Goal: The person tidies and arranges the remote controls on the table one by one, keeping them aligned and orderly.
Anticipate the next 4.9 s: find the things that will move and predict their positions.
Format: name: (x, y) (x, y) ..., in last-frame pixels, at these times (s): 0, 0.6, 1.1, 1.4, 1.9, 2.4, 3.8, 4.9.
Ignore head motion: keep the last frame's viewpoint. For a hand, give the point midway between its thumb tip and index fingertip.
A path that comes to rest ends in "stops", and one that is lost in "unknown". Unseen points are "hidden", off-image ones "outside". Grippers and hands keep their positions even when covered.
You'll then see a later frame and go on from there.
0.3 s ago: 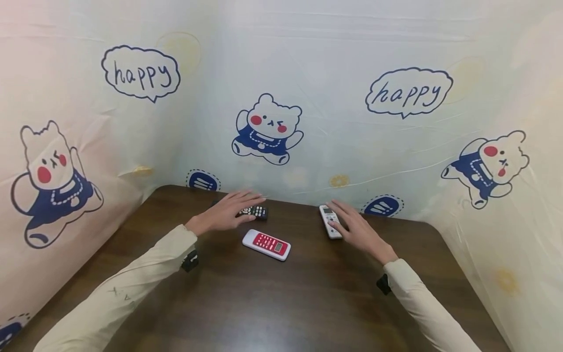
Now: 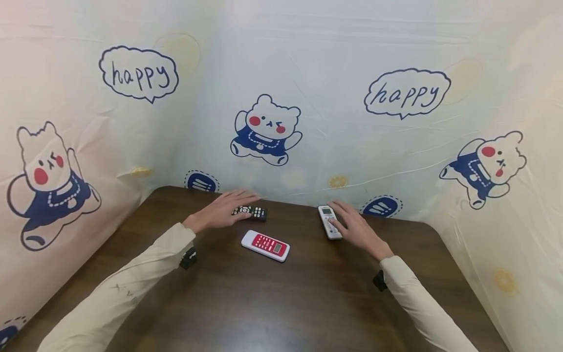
white remote with gray display: (330, 222) (330, 222) (330, 222) (330, 222) (329, 221) (327, 222) (333, 228) (337, 255)
left hand: (246, 208) (240, 206) (235, 208) stops
right hand: (321, 213) (322, 213) (324, 220) (325, 220) (325, 220) (324, 224) (330, 227) (334, 252)

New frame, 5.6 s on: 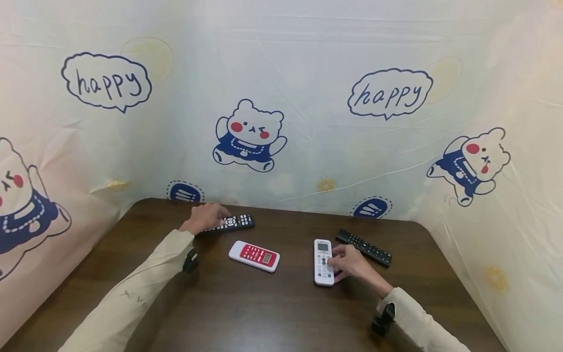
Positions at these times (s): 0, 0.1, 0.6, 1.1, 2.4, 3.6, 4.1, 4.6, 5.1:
slim black remote with dark buttons: (364, 247) (364, 247) (364, 247) (364, 247) (363, 248) (367, 247) (367, 248) (366, 245) (371, 226)
right hand: (322, 260) (322, 260) (321, 257) (319, 254) (348, 236) (369, 248) (371, 255) (369, 251) (371, 218)

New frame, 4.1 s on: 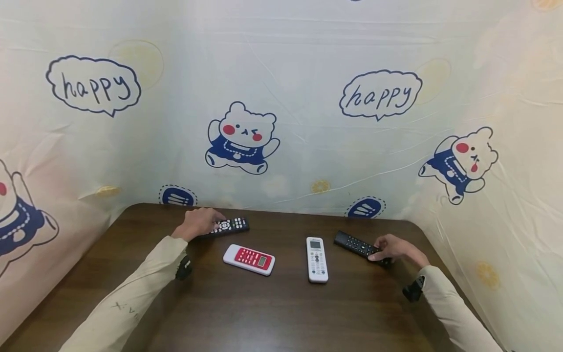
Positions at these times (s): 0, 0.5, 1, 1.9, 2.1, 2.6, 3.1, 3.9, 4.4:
slim black remote with dark buttons: (362, 248) (360, 245) (365, 226) (366, 230) (366, 232) (357, 242) (350, 251) (346, 256) (344, 257)
right hand: (365, 255) (364, 251) (364, 218) (365, 211) (363, 212) (351, 221) (345, 231) (342, 237) (339, 242)

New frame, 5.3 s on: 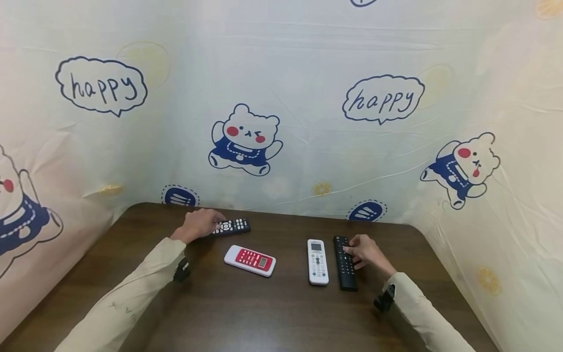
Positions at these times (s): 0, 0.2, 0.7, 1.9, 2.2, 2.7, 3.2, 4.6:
red and white remote: (250, 260) (250, 260) (250, 260) (250, 260) (250, 260) (250, 260) (248, 261) (264, 250)
left hand: (213, 223) (213, 223) (223, 220) (244, 240) (247, 247) (248, 257) (245, 261) (255, 238)

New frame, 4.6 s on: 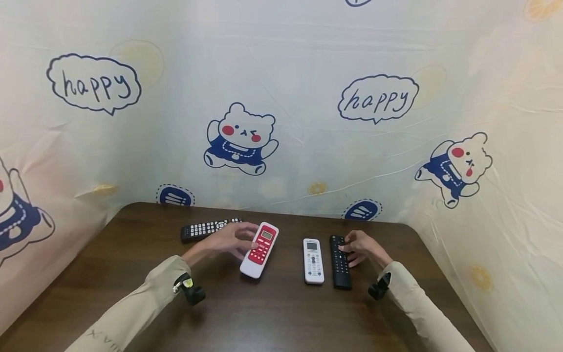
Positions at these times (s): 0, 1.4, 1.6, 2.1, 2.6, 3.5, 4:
red and white remote: (259, 249) (281, 248) (282, 252) (283, 257) stops
left hand: (250, 237) (268, 239) (269, 243) (269, 247) (269, 247) (256, 230) (237, 220)

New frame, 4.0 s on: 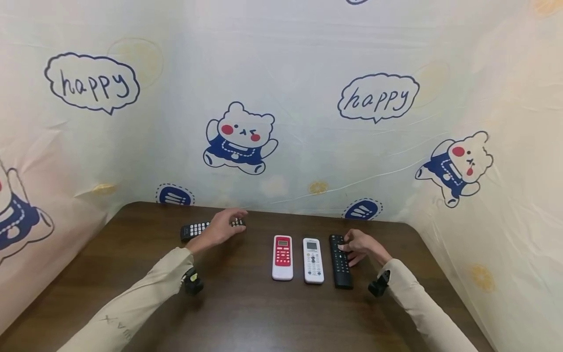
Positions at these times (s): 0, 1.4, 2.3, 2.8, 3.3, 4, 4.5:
black remote with white buttons: (212, 229) (214, 229) (223, 237) (230, 235) (241, 243) (252, 253) (253, 256)
left hand: (237, 220) (209, 226) (218, 225) (223, 219) (231, 226) (241, 236) (242, 241)

